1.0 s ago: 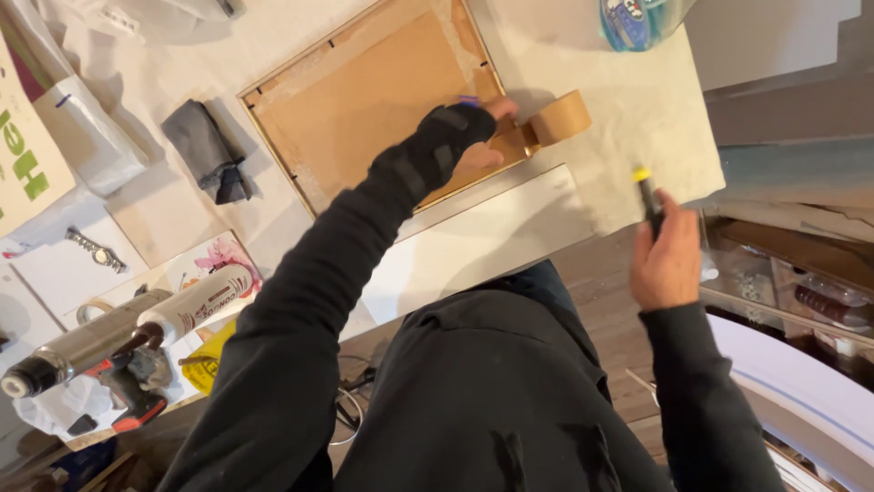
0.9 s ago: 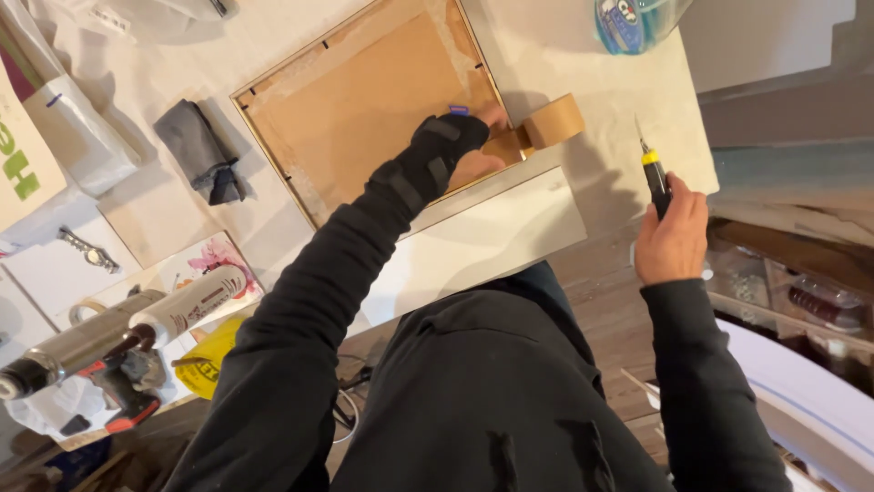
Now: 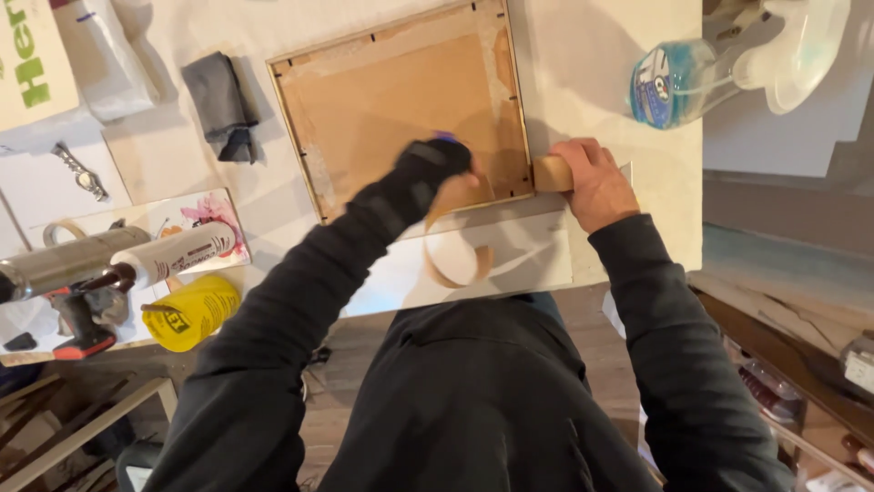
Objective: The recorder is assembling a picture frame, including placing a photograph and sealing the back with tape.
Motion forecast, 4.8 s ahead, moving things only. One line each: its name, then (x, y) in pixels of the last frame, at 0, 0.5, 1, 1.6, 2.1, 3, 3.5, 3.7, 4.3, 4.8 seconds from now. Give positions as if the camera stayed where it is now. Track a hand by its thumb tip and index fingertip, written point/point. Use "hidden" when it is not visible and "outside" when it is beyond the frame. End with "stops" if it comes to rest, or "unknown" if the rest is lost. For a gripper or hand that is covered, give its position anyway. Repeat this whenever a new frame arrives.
roll of brown tape: (553, 174) (600, 195) (423, 207) (323, 228) (314, 227) (300, 244) (462, 255) (551, 245) (557, 235) (531, 230)
strip of brown tape: (448, 246) (473, 33) (343, 76) stops
left hand: (470, 165)/(474, 169) (365, 97)/(370, 95) (419, 301)/(396, 235) (338, 272)/(320, 227) (335, 275)/(314, 224) (333, 268)/(321, 225) (355, 280)/(336, 229) (365, 282)/(343, 227) stops
right hand: (569, 184)/(555, 151) (590, 211)/(609, 174) (425, 223)/(446, 190) (346, 234)/(348, 199) (342, 230)/(345, 196) (344, 237)/(345, 204) (512, 250)/(521, 213) (585, 242)/(601, 209) (592, 226)/(607, 194) (580, 242)/(604, 191)

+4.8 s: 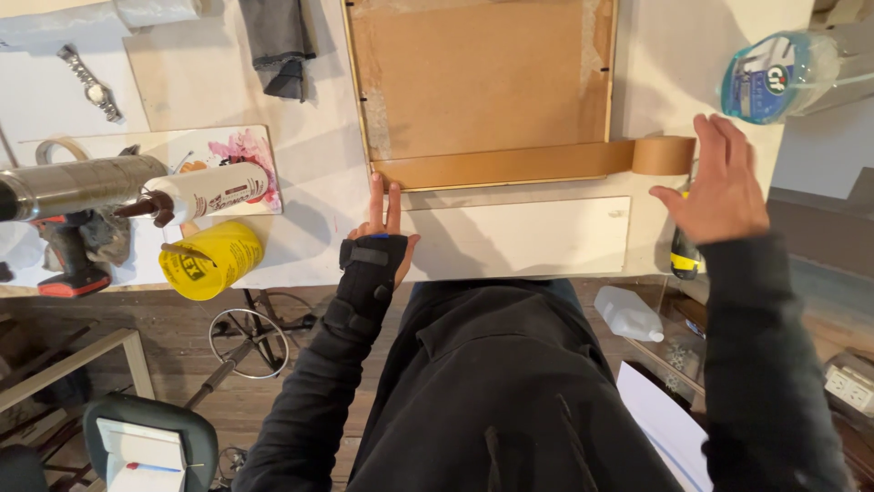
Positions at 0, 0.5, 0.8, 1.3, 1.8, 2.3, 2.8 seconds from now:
yellow and black utility knife: (684, 249) (684, 249) (684, 249) (669, 170) (626, 210) (587, 133) (575, 130)
left hand: (414, 243)/(391, 183) (424, 235)/(402, 185) (523, 149)/(529, 129) (553, 120)/(561, 103) (515, 141)/(523, 126) (509, 148)/(519, 135) (542, 122)/(552, 110)
right hand: (652, 185)/(686, 128) (515, 238)/(531, 224) (500, 240)/(514, 218) (636, 188)/(666, 170) (632, 219)/(646, 193) (581, 163)/(588, 121) (570, 163)/(577, 122)

